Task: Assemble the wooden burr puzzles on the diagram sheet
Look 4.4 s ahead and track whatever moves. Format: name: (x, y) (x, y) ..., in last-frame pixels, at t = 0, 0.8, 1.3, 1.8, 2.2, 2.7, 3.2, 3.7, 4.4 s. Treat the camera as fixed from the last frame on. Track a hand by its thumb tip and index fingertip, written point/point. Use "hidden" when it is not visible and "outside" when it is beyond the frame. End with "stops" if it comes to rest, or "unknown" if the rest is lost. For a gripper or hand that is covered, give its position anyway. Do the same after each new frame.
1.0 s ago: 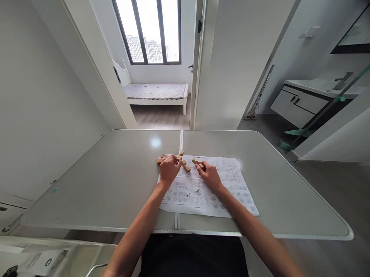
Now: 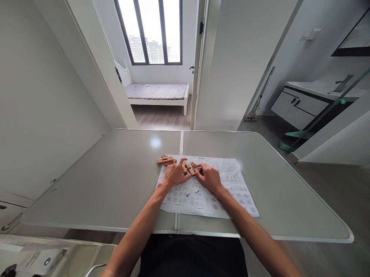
light notched wooden block: (184, 167) (183, 167) (184, 169) (180, 168) (176, 166) (172, 164) stops
light notched wooden block: (190, 169) (188, 170) (189, 172) (187, 168) (183, 167) (177, 164) stops
light notched wooden block: (196, 167) (193, 167) (192, 168) (187, 163) (183, 160) stops
left hand: (188, 174)/(187, 160) (187, 171)/(184, 161) (180, 162)/(182, 164) (190, 173)/(192, 164) (185, 165)/(187, 160) (193, 172)/(196, 166) stops
right hand: (196, 170)/(197, 168) (193, 171)/(194, 170) (189, 178)/(191, 171) (196, 174)/(192, 166) (195, 173)/(192, 166) (196, 173)/(193, 173) stops

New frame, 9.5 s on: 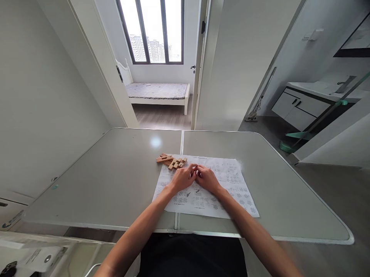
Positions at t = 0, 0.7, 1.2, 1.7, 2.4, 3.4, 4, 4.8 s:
left hand: (194, 173)/(197, 167) (194, 172)/(197, 167) (194, 172)/(197, 167) (194, 173)/(197, 167) (169, 155)/(170, 154) (166, 155)/(162, 159) stops

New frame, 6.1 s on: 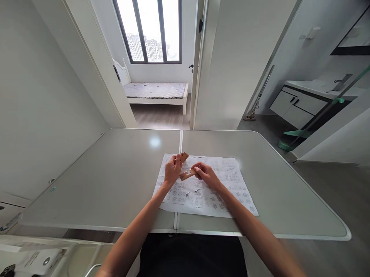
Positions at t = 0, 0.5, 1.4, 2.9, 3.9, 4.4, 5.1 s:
brown wooden slat with side notch: (187, 175) (197, 157) (192, 162) (193, 159) (192, 161) (194, 160) (196, 160)
brown slotted wooden slat: (183, 158) (187, 160) (195, 167) (187, 154) (188, 154) stops
brown slotted wooden slat: (183, 156) (186, 158) (190, 158) (181, 156) stops
left hand: (180, 155)/(180, 163) (185, 157)/(185, 164) (189, 161)/(189, 163) (186, 162)/(186, 162) (184, 160)/(185, 157) (186, 161)/(187, 156) (187, 162)/(188, 159)
right hand: (194, 167)/(192, 170) (202, 160)/(199, 161) (199, 163)/(196, 164) (200, 160)/(204, 165) (197, 164)/(199, 170) (199, 162)/(201, 168) (199, 161)/(201, 168)

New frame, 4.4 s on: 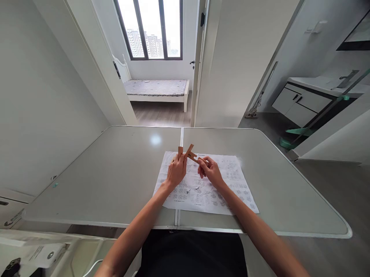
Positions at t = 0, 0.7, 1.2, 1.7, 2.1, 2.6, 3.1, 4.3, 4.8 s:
brown wooden slat with side notch: (194, 158) (196, 158) (195, 157) (196, 155) (196, 155) (202, 152) (199, 156) (196, 163) (196, 163)
brown slotted wooden slat: (188, 151) (191, 152) (194, 153) (199, 158) (200, 158) (204, 155) (200, 157) (193, 161) (193, 165)
brown slotted wooden slat: (180, 152) (182, 152) (184, 153) (188, 155) (188, 155) (185, 154) (189, 151) (194, 156) (195, 158)
left hand: (186, 159)/(187, 154) (187, 159)/(189, 157) (190, 161)/(191, 159) (193, 164)/(195, 161) (192, 163)/(194, 160) (188, 160)/(186, 147) (186, 154)/(190, 157) (190, 158)/(189, 156) (193, 159)/(188, 157)

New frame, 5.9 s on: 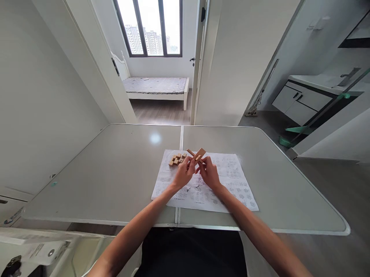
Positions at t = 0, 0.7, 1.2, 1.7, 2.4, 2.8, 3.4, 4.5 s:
brown wooden slat with side notch: (194, 155) (195, 156) (195, 156) (194, 155) (193, 155) (193, 154) (218, 148) (227, 150)
brown slotted wooden slat: (197, 159) (199, 160) (198, 159) (196, 158) (193, 155) (194, 155) (218, 148) (228, 151)
brown slotted wooden slat: (199, 155) (201, 156) (200, 155) (198, 154) (195, 153) (194, 154) (218, 148) (229, 149)
left hand: (196, 160)/(195, 166) (195, 162)/(199, 159) (195, 160)/(199, 160) (194, 158)/(195, 163) (189, 155)/(190, 162) (189, 154)/(190, 161) (191, 156)/(193, 161) (177, 152)/(181, 155)
right hand: (199, 162)/(202, 164) (199, 162)/(202, 164) (200, 162)/(202, 165) (199, 161)/(201, 163) (196, 162)/(199, 165) (197, 160)/(198, 165) (220, 149)/(217, 156) (225, 148)/(223, 156)

